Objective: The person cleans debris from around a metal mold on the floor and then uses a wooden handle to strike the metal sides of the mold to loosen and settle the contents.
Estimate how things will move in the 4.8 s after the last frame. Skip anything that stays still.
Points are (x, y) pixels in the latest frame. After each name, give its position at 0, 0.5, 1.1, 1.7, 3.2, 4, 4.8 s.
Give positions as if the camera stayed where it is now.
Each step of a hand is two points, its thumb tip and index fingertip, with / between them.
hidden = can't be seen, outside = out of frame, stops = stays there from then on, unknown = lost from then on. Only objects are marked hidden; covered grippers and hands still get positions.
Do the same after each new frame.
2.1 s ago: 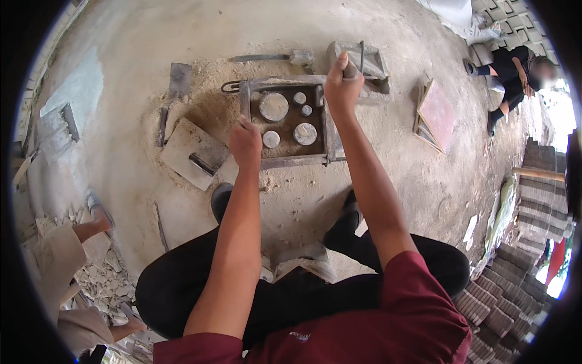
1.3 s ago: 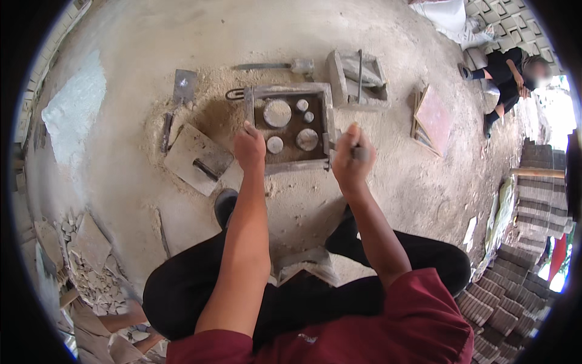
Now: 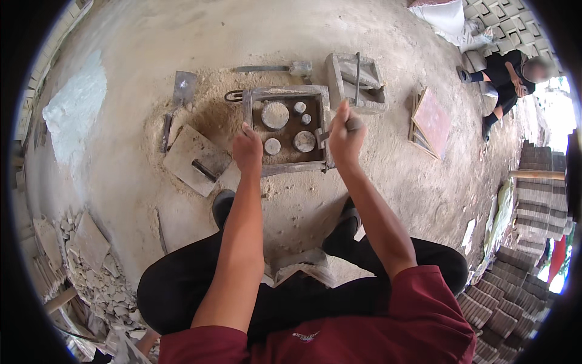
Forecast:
wooden-handled tamping tool: (340, 129) (336, 98) (340, 88) (329, 83) (349, 126) (350, 147) (335, 157)
right hand: (342, 108)/(334, 128) (339, 76)/(332, 97) (338, 59)/(332, 79) (333, 57)/(329, 80) (350, 101)/(339, 121) (374, 121)/(360, 140) (337, 135)/(336, 159)

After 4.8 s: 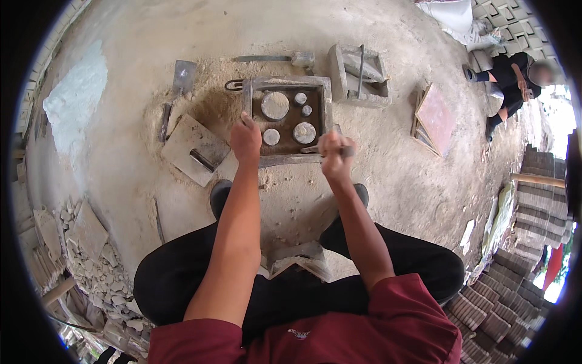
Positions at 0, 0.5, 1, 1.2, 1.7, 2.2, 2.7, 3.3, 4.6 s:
wooden-handled tamping tool: (331, 150) (329, 147) (322, 154) (319, 155) (305, 139) (313, 155) (298, 150) (277, 132) (296, 152)
left hand: (243, 115)/(245, 126) (244, 114)/(245, 127) (244, 114)/(246, 127) (242, 115)/(244, 126) (238, 117)/(244, 125) (240, 117)/(246, 126) (237, 117)/(238, 114) (231, 133)/(238, 124) (227, 139)/(240, 137)
right hand: (334, 127)/(332, 152) (338, 122)/(333, 146) (330, 130)/(323, 153) (319, 130)/(314, 154) (299, 116)/(296, 141) (323, 130)/(316, 155) (289, 125)/(290, 146) (257, 116)/(260, 138) (285, 133)/(289, 151)

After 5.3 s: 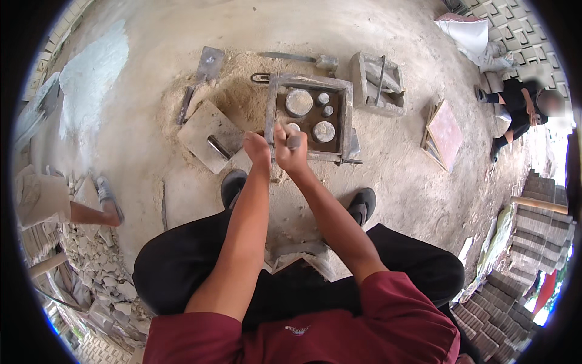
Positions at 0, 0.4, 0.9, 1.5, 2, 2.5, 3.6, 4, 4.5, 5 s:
wooden-handled tamping tool: (292, 142) (301, 137) (319, 134) (344, 146) (335, 148) (308, 143) (316, 135) (316, 130) (315, 124) (286, 110)
right hand: (275, 121)/(279, 139) (284, 121)/(285, 139) (301, 117)/(304, 140) (341, 125)/(340, 146) (330, 132)/(331, 150) (283, 129)/(289, 148) (291, 117)/(294, 137) (306, 117)/(309, 138) (297, 115)/(302, 134) (269, 108)/(272, 125)

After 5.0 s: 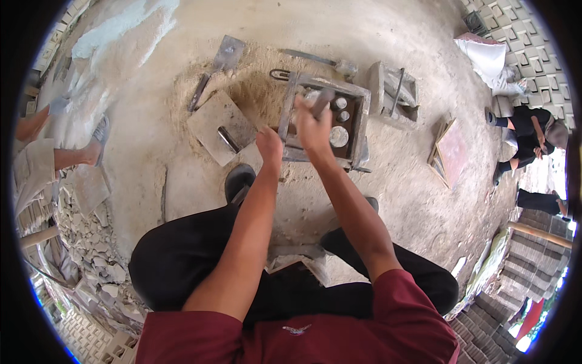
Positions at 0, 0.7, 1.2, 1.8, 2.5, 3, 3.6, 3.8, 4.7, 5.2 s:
wooden-handled tamping tool: (316, 110) (312, 119) (324, 126) (353, 136) (366, 148) (374, 150) (374, 148) (371, 152) (322, 131) (326, 116)
right hand: (299, 105)/(299, 123) (300, 112)/(301, 128) (313, 112)/(314, 133) (326, 121)/(328, 140) (349, 129)/(348, 147) (363, 130)/(362, 147) (369, 131)/(368, 150) (363, 136)/(363, 156) (303, 114)/(306, 136) (328, 88)/(322, 115)

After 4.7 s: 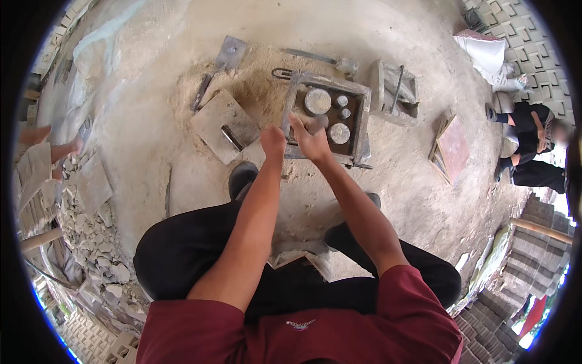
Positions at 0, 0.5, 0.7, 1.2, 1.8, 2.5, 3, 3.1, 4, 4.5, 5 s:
wooden-handled tamping tool: (312, 127) (314, 112) (315, 110) (315, 86) (324, 69) (321, 73) (326, 77) (318, 78) (303, 122) (330, 116) (313, 81)
right hand: (293, 111)/(297, 132) (315, 84)/(310, 111) (323, 78)/(315, 108) (331, 56)/(324, 84) (333, 36)/(323, 58) (338, 40)/(327, 57) (328, 46)/(325, 58) (333, 49)/(325, 65) (297, 103)/(297, 127) (329, 86)/(320, 110) (312, 55)/(311, 81)

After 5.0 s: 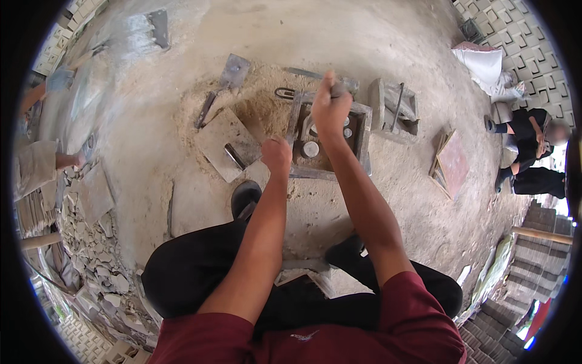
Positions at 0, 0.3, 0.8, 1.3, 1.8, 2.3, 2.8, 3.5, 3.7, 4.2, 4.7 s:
wooden-handled tamping tool: (326, 104) (332, 84) (328, 90) (319, 104) (320, 114) (327, 145) (327, 120) (334, 120) (344, 134) (354, 140) (366, 114)
right hand: (327, 78)/(324, 103) (328, 55)/(322, 77) (312, 65)/(317, 87) (306, 81)/(311, 101) (309, 96)/(314, 116) (312, 130)/(315, 154) (325, 95)/(321, 116) (313, 110)/(327, 127) (334, 116)/(337, 137) (353, 118)/(347, 139) (358, 95)/(353, 112)

